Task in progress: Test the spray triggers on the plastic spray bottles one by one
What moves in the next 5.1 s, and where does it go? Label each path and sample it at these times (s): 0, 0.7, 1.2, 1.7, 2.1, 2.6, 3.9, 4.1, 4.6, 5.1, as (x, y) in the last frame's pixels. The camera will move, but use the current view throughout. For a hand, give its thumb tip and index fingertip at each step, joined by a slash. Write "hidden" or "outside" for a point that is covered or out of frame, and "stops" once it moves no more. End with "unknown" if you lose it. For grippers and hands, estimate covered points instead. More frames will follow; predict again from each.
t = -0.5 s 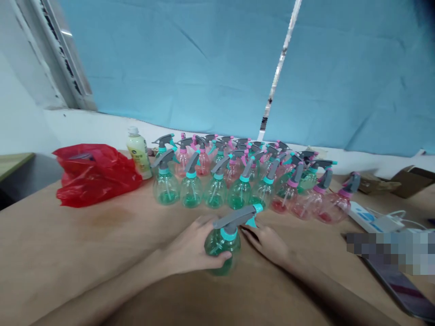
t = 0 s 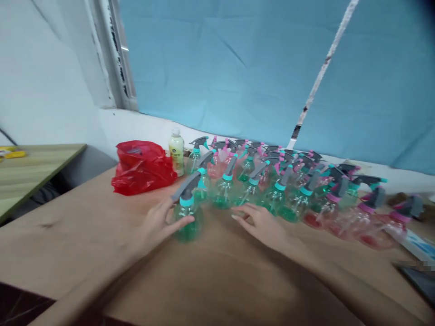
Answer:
green spray bottle with grey trigger: (187, 220) (177, 187) (178, 183) (178, 175) stops
green spray bottle with grey trigger: (201, 183) (202, 187) (200, 187) (208, 227) (251, 243) (265, 232) stops
left hand: (190, 217)/(185, 203) (180, 183)/(172, 176) (180, 178)/(173, 166) (224, 214)/(217, 191) (275, 221)/(284, 208) (284, 210)/(288, 203) (290, 207)/(293, 198) (290, 208)/(293, 200) (290, 208)/(293, 201) (287, 209)/(290, 205)
right hand: (237, 217)/(232, 213) (193, 183)/(209, 168) (192, 184)/(203, 179) (204, 227)/(214, 212) (253, 248)/(259, 226) (284, 240)/(279, 226) (279, 234)/(274, 222) stops

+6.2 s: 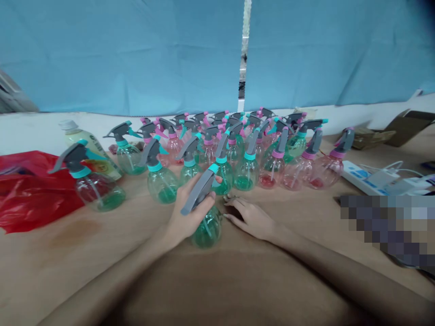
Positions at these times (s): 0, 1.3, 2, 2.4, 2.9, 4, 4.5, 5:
left hand: (215, 193)/(220, 183) (213, 195)/(215, 194) (216, 192)/(221, 178) (215, 195)/(221, 182) stops

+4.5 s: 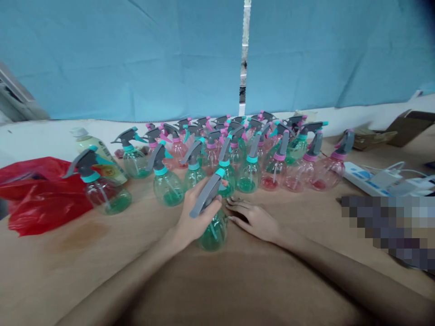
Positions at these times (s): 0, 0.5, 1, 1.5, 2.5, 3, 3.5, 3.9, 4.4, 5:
green spray bottle with grey trigger: (212, 226) (212, 225) (212, 226) (211, 225) (212, 222) (174, 233) (131, 207) (138, 196) (139, 192) (136, 188)
green spray bottle with grey trigger: (167, 186) (167, 186) (167, 186) (167, 186) (167, 186) (167, 186) (167, 186) (166, 190) (165, 191) (150, 239)
left hand: (220, 196)/(225, 185) (220, 198)/(225, 185) (222, 195)/(224, 189) (220, 195)/(220, 195) (223, 213)/(214, 190) (182, 237)/(169, 219) (134, 208)/(122, 198) (141, 196)/(125, 190) (141, 192)/(122, 187) (147, 226)/(135, 190)
right hand: (232, 219)/(226, 208) (233, 218)/(226, 208) (233, 218)/(226, 207) (232, 219)/(225, 207) (233, 217)/(226, 207) (232, 219)/(226, 210) (170, 204)/(174, 183) (156, 194)/(171, 168) (152, 194)/(172, 169) (136, 258)/(159, 213)

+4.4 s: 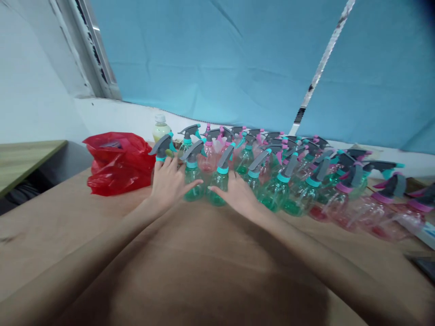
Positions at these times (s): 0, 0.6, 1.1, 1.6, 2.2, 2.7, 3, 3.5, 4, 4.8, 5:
green spray bottle with grey trigger: (220, 186) (219, 229) (269, 256) (293, 239) (296, 238) (293, 235) stops
left hand: (202, 181)/(184, 171) (227, 215)/(214, 178) (280, 229)/(288, 205) (300, 212)/(308, 197) (302, 212)/(307, 208) (299, 211)/(305, 193) (297, 212)/(308, 195) (297, 212)/(309, 196) (298, 211)/(306, 205) (294, 210)/(305, 196) (300, 209)/(307, 198)
right hand: (211, 186)/(229, 167) (209, 243)/(222, 206) (259, 290)/(259, 232) (297, 267)/(280, 224) (293, 261)/(278, 222) (293, 256)/(278, 221) (292, 253)/(278, 220) (293, 251)/(278, 222) (292, 249)/(278, 222) (291, 237)/(280, 222) (291, 236)/(281, 222)

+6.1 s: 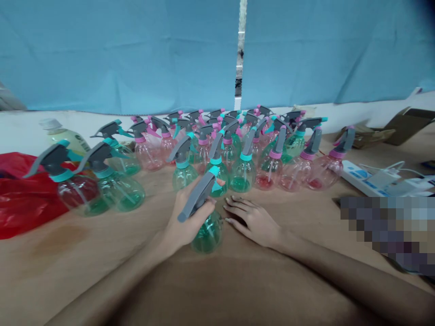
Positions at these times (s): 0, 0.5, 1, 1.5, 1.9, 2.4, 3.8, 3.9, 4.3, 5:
left hand: (212, 199)/(214, 198) (211, 201)/(217, 197) (213, 198)/(220, 183) (213, 198)/(220, 180) (212, 199)/(221, 179) (210, 201)/(217, 195) (213, 198)/(218, 184) (213, 197)/(218, 185) (211, 201)/(219, 190) (209, 198)/(217, 191)

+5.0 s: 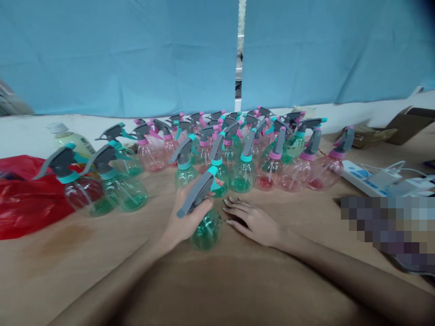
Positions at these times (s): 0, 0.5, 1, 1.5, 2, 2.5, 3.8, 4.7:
green spray bottle with grey trigger: (205, 225) (205, 226) (206, 226) (195, 230) (139, 223) (148, 197) (153, 189) (153, 189)
green spray bottle with grey trigger: (186, 177) (186, 177) (186, 177) (186, 177) (186, 177) (188, 184) (201, 226) (242, 252)
left hand: (210, 198)/(218, 191) (211, 196)/(214, 192) (220, 204)/(215, 189) (202, 230)/(192, 203) (146, 220)/(134, 204) (156, 192)/(141, 188) (171, 228)/(180, 226) (218, 243)/(212, 246)
right hand: (231, 224)/(222, 212) (230, 223)/(222, 211) (230, 224)/(223, 211) (226, 222)/(221, 212) (188, 197)/(193, 175) (170, 187)/(193, 161) (185, 239)/(208, 210) (232, 277)/(251, 241)

